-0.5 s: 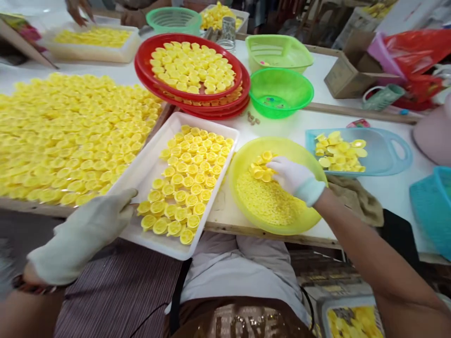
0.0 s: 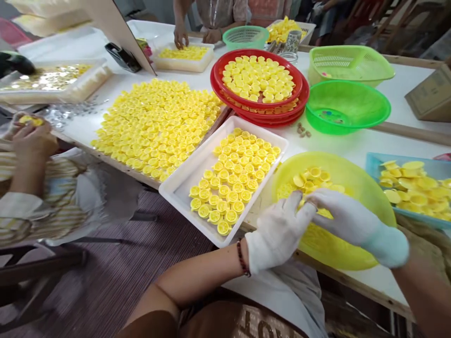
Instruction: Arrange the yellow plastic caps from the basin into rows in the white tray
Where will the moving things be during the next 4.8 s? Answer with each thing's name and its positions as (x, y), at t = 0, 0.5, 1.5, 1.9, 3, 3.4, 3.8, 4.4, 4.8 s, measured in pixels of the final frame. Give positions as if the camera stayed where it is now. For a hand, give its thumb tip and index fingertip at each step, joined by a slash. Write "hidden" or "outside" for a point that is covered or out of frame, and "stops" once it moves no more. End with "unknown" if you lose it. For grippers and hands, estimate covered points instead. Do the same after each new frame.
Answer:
yellow plastic cap: (307, 202) (309, 217) (319, 212) (317, 217) (210, 156) hidden hidden hidden hidden
yellow plastic cap: hidden hidden hidden hidden hidden hidden (298, 179) (310, 214) (308, 209)
left hand: (301, 218)/(311, 205) (305, 224)/(312, 212) (315, 219)/(320, 208) (313, 222)/(317, 210) (213, 157)/(211, 156) (223, 161)/(226, 154) (293, 224)/(301, 216) (307, 217)/(314, 205) (300, 213)/(309, 205)
right hand: (306, 217)/(310, 216) (312, 228)/(311, 219) (318, 221)/(323, 211) (336, 209)/(331, 210) (319, 207)/(314, 203) (299, 180)/(299, 180) (301, 178)/(305, 180) (317, 205)/(318, 217) (320, 223)/(316, 222)

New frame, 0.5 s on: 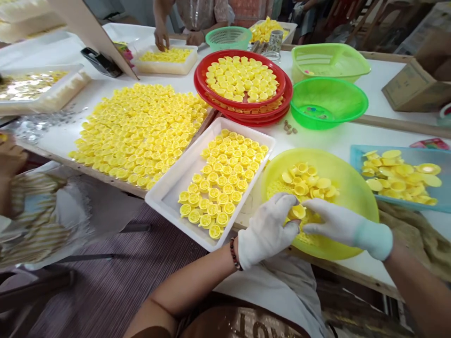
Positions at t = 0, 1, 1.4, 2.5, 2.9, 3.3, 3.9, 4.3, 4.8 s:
yellow plastic cap: (298, 212) (306, 207) (304, 212) (196, 160) hidden hidden hidden hidden hidden
yellow plastic cap: hidden hidden hidden hidden hidden (286, 176) (298, 209) (295, 204) (300, 203)
left hand: (294, 220)/(299, 208) (303, 214)/(307, 202) (301, 217)/(303, 205) (199, 161)/(198, 160) (209, 164)/(212, 156) (282, 221)/(288, 212) (295, 213)/(301, 200) (288, 209)/(297, 200) (296, 210)/(297, 199)
right hand: (302, 223)/(301, 214) (306, 215)/(310, 205) (321, 203)/(317, 204) (306, 202)/(301, 198) (287, 177)/(287, 176) (288, 175)/(292, 176) (304, 200)/(306, 212) (309, 217)/(305, 216) (316, 203)/(306, 197)

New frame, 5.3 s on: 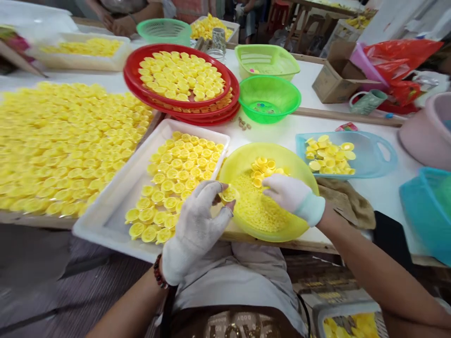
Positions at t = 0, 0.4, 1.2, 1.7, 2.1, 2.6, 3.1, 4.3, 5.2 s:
yellow plastic cap: (228, 193) (129, 177) hidden hidden hidden hidden hidden hidden hidden
yellow plastic cap: hidden hidden (246, 197) (250, 207) (253, 203) (253, 204) (125, 189) (140, 187) (140, 187)
left hand: (227, 199)/(225, 190) (131, 181)/(129, 181) (241, 208)/(242, 190) (245, 213)/(249, 206) (247, 210)/(249, 204) (248, 210)/(247, 200) (127, 191)/(123, 188) (240, 205)/(246, 193) (249, 207)/(249, 194)
right hand: (265, 192)/(265, 191) (258, 180)/(261, 183) (252, 192)/(251, 197) (264, 217)/(262, 213) (258, 206)/(252, 199) (269, 187)/(268, 191) (261, 174)/(260, 177) (265, 197)/(266, 198) (265, 196)/(258, 196)

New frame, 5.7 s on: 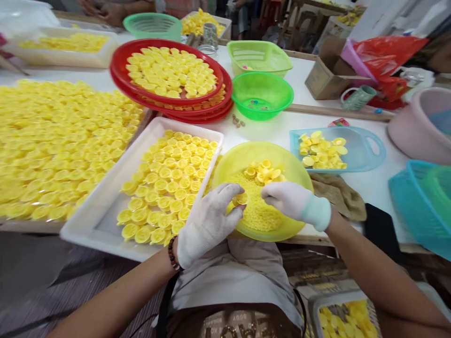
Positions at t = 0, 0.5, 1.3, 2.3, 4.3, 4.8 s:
yellow plastic cap: (240, 198) (104, 204) hidden (128, 195) hidden hidden
yellow plastic cap: hidden hidden hidden (243, 197) hidden (112, 213)
left hand: (241, 204)/(244, 194) (114, 204)/(114, 196) (158, 196)/(157, 187) (239, 203)/(240, 194) (154, 206)/(156, 196) (240, 211)/(240, 194)
right hand: (267, 201)/(265, 205) (261, 197)/(256, 193) (254, 171)/(253, 174) (259, 201)/(254, 201) unknown

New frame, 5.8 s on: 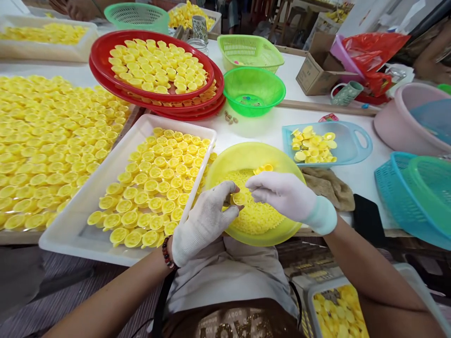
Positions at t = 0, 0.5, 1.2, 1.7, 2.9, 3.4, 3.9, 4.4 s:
yellow plastic cap: (239, 198) (235, 199) (231, 199) (218, 205) (77, 225) (15, 246) (49, 242) (47, 240)
left hand: (236, 205)/(237, 194) (231, 204)/(235, 194) (227, 205)/(233, 194) (218, 211)/(217, 199) (70, 238)/(67, 238) (6, 250)/(25, 246) (33, 252)/(52, 242) (26, 249)/(44, 242)
right hand: (253, 192)/(245, 192) (250, 210)/(247, 217) (247, 210)/(244, 214) (259, 199)/(254, 197) (227, 211)/(222, 203) (91, 230)/(104, 228) (95, 225)/(107, 224) (94, 243)/(97, 232)

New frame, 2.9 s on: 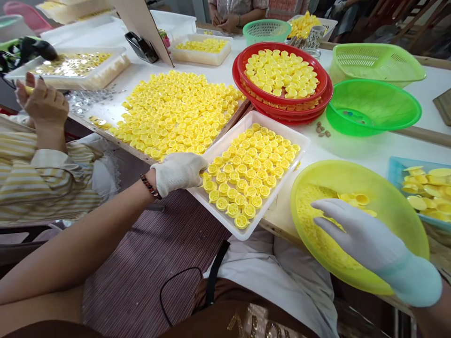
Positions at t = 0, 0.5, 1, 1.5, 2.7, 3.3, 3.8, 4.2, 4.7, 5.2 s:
yellow plastic cap: (204, 173) (182, 171) (190, 177) (189, 175) hidden hidden (204, 175) stops
yellow plastic cap: hidden hidden hidden hidden hidden (351, 219) (340, 197) (333, 200) (324, 203) (314, 206)
left hand: (199, 179)/(198, 178) (180, 172)/(184, 173) (184, 178)/(190, 177) (183, 175)/(187, 175) (195, 175)/(201, 175) (197, 174)/(200, 173) (298, 204)/(305, 199) (318, 216)/(320, 216) (327, 224)/(331, 216) (313, 213)/(320, 200)
right hand: (318, 217)/(309, 207) (208, 180)/(210, 182) (207, 178)/(210, 181) (203, 189)/(203, 183) (236, 181)/(232, 178) (356, 209)/(356, 210) (355, 197)/(345, 189) unknown

